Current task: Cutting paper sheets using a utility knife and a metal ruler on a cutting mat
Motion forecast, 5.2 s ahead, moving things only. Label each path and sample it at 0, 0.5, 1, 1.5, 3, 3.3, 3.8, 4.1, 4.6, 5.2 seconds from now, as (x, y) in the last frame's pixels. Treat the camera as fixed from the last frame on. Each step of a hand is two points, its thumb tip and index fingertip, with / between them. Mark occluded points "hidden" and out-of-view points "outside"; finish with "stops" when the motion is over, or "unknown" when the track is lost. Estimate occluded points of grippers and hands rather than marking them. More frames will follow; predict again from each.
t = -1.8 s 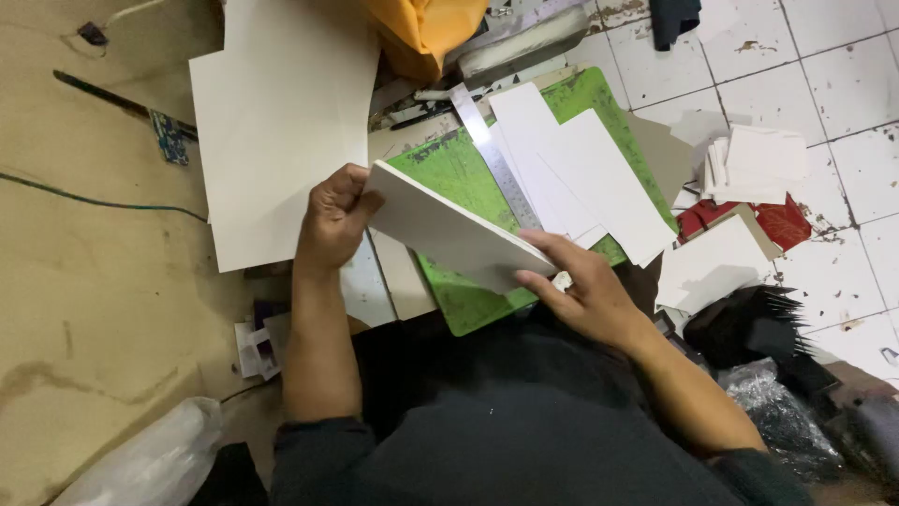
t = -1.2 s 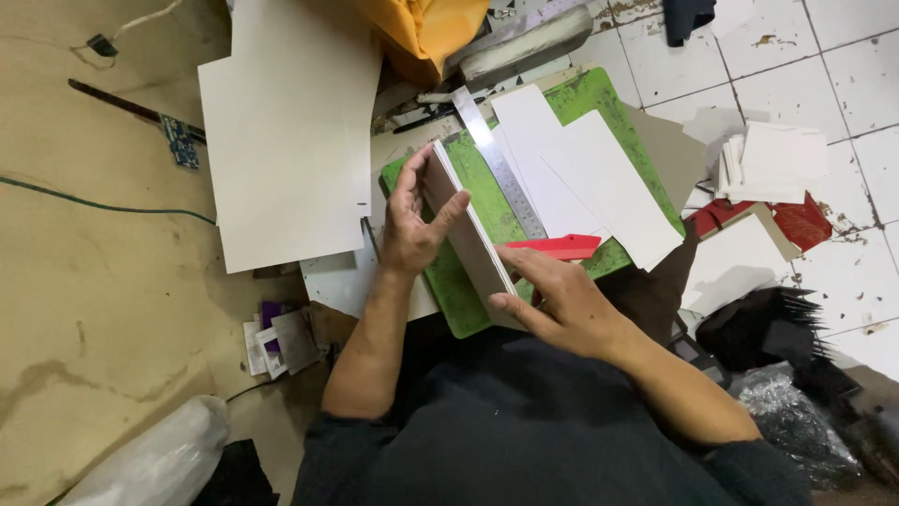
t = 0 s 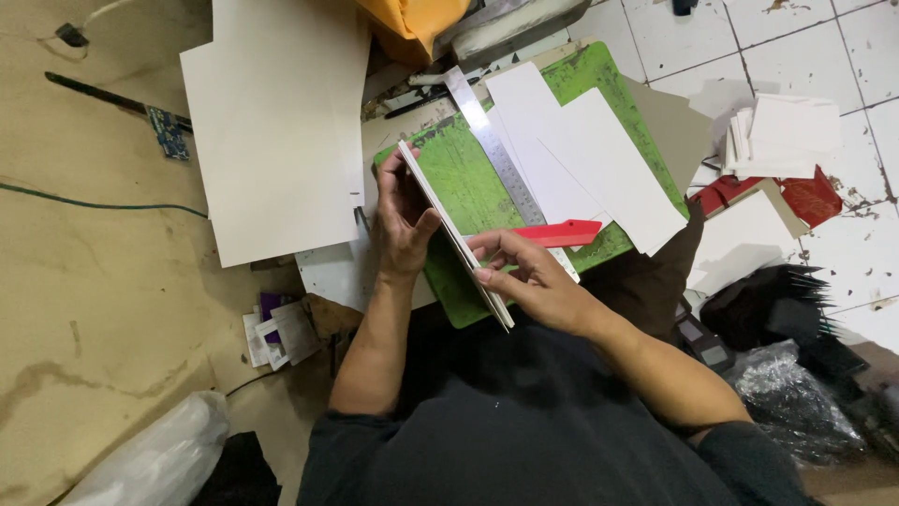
stack of cut white cards: (455, 235) (488, 220) (721, 164) outside hidden hidden hidden hidden hidden hidden
single white rectangular card: hidden (440, 250) (472, 246) (458, 252) (486, 237) stops
bunch of white paper offcuts: (579, 162) (579, 162) (579, 162) (579, 162) (546, 149) (544, 152) (558, 123) (540, 163) (565, 161) (561, 168)
metal ruler: (506, 169) (506, 169) (506, 169) (506, 169) (510, 182) (493, 175) (441, 151) stops
left hand: (440, 221)/(409, 151) (432, 223)/(400, 144) (463, 201)/(448, 127) (435, 206)/(423, 140) (493, 141)/(496, 97) (468, 155)/(462, 118) (485, 163)/(437, 95) (505, 163)/(431, 90) (517, 166)/(505, 137) (521, 161)/(524, 158)
right hand: (478, 273)/(465, 245) (518, 253)/(503, 227) (748, 238)/(749, 214) (885, 170)/outside (530, 198)/(566, 131) (533, 206)/(577, 139) (571, 161)/(573, 117) (596, 182)/(592, 145) (641, 181)/(683, 134) (622, 167)/(612, 145)

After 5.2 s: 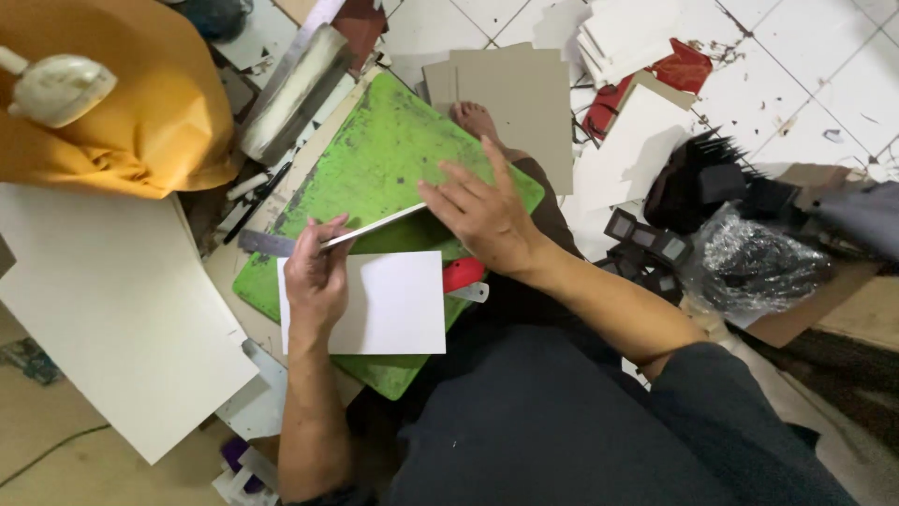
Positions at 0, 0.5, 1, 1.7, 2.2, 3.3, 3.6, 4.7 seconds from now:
single white rectangular card: (368, 302) (370, 301) (367, 300) (366, 299) (319, 336) (383, 234) stops
bunch of white paper offcuts: (400, 215) (492, 130) (706, 151) hidden hidden hidden hidden hidden
metal ruler: (270, 245) (270, 245) (270, 245) (270, 245) (368, 190) (439, 152) stops
red utility knife: (462, 274) (462, 274) (462, 274) (462, 274) (447, 214) (501, 189) stops
stack of large white sheets: (119, 330) (119, 330) (119, 330) (119, 330) (119, 330) (142, 299) (126, 304) (257, 335)
left hand: (350, 238)/(350, 236) (331, 278)/(280, 264) (328, 290)/(296, 281) (290, 340)/(261, 329) (223, 382)/(217, 376) (127, 327)/(67, 362) (132, 332)/(85, 365) (230, 387)/(215, 387)
right hand: (442, 196)/(419, 185) (556, 174)/(550, 154) (694, 190)/(696, 187) (460, 253)/(450, 223) (452, 231)/(453, 206) (320, 284)/(304, 255) (227, 318)/(225, 271) (345, 355)/(318, 309)

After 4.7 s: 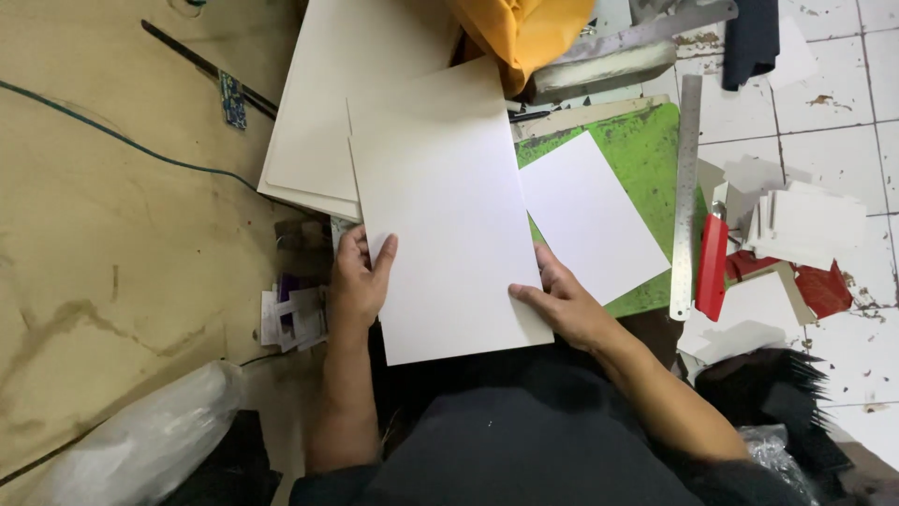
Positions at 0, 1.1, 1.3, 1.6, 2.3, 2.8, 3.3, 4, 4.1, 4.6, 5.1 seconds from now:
left hand: (391, 238)/(371, 229) (513, 278)/(502, 243) (510, 280)/(502, 244) (509, 283)/(500, 238) (505, 283)/(494, 233) (503, 282)/(498, 238) (517, 274)/(493, 222) (512, 268)/(476, 222) (513, 269)/(477, 221) (525, 271)/(490, 217) (526, 271)/(492, 217)
right hand: (511, 286)/(507, 237) (503, 317)/(488, 283) (502, 318)/(487, 266) (502, 316)/(487, 265) (509, 309)/(489, 269) (512, 306)/(486, 275) (527, 284)/(505, 259) (511, 313)/(507, 265) (509, 315)/(504, 264) (509, 315)/(504, 262) (512, 302)/(506, 265)

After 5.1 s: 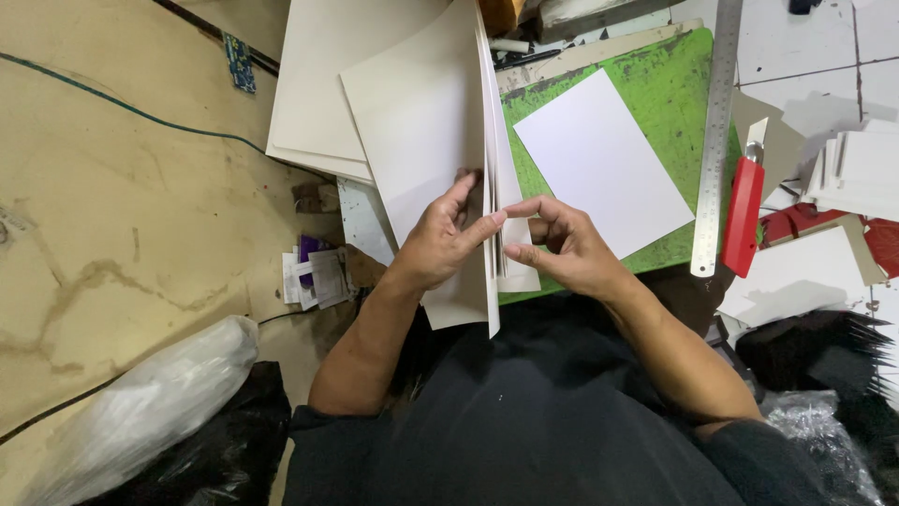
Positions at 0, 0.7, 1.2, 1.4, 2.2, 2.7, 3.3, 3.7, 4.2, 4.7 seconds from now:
stack of large white sheets: (447, 169) (446, 167) (446, 167) (447, 170) (448, 170) (448, 170) (448, 170) (448, 168) (448, 170) (457, 185)
left hand: (519, 215)/(489, 162) (514, 223)/(485, 169) (513, 217)/(489, 163) (510, 216)/(484, 164) (508, 220)/(487, 168) (507, 222)/(480, 171) (508, 224)/(479, 170) (508, 225)/(482, 172) (509, 227)/(485, 177) (534, 230)/(500, 191)
right hand: (515, 253)/(508, 214) (520, 245)/(510, 215) (523, 245)/(511, 214) (525, 243)/(512, 212) (515, 255)/(506, 218) (514, 257)/(511, 216) (518, 256)/(509, 217) (521, 254)/(511, 214) (519, 256)/(515, 216) (537, 217)/(534, 181)

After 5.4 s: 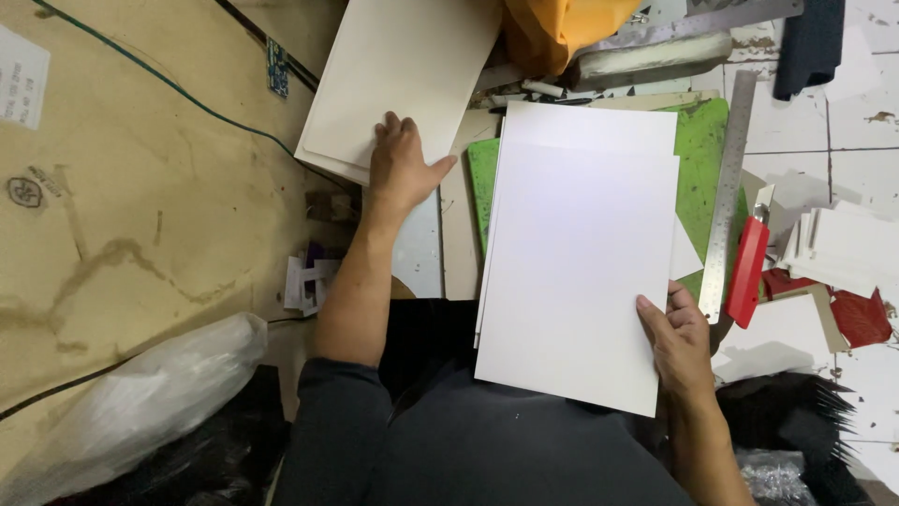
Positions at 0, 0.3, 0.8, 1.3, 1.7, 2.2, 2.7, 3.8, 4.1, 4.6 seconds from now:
large white sheet: (400, 70) (403, 72) (395, 74) (396, 74) (397, 76) (385, 84) (378, 88) stops
left hand: (452, 166)/(406, 128) (448, 162)/(418, 141) (437, 162)/(430, 152) (436, 164)/(429, 137) (428, 165)/(426, 136) (417, 184)/(403, 150) (409, 198)/(393, 155) (405, 191)/(391, 165) (403, 189)/(393, 164) (398, 182)/(394, 162)

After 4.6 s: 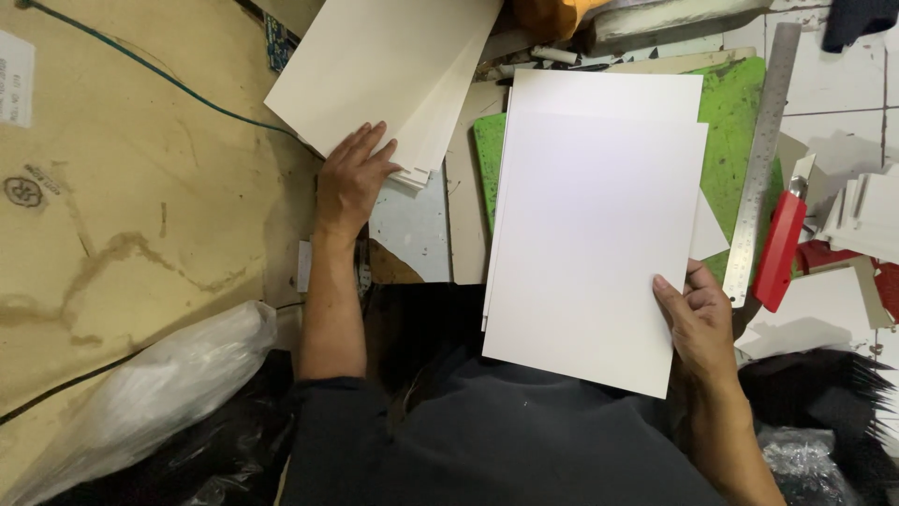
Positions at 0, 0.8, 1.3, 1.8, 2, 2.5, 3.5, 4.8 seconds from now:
single white rectangular card: (708, 233) (708, 233) (708, 233) (708, 233) (708, 233) (708, 233) (613, 160) hidden
stack of large white sheets: (593, 233) (595, 235) (613, 234) (609, 234) (589, 230) (591, 253) (760, 279) (640, 153)
large white sheet: (372, 65) (371, 62) (519, 211) (532, 218) (526, 217) (588, 253) (755, 283) (621, 186)
large white sheet: hidden hidden (411, 163) (435, 153) (504, 202) (585, 250) hidden hidden
left hand: (401, 166)/(396, 145) (386, 152)/(386, 141) (575, 340)/(577, 328) (418, 179)/(338, 140) (478, 248)/(425, 194) (513, 267)/(499, 232) (571, 142)/(564, 140) (548, 221)/(537, 193)
right hand: (661, 276)/(666, 264) (663, 280)/(669, 265) (662, 273)/(663, 255) (640, 283)/(666, 254) (647, 264)/(653, 250) (637, 289)/(660, 256) (805, 328)/(844, 297) (679, 291)/(720, 254)

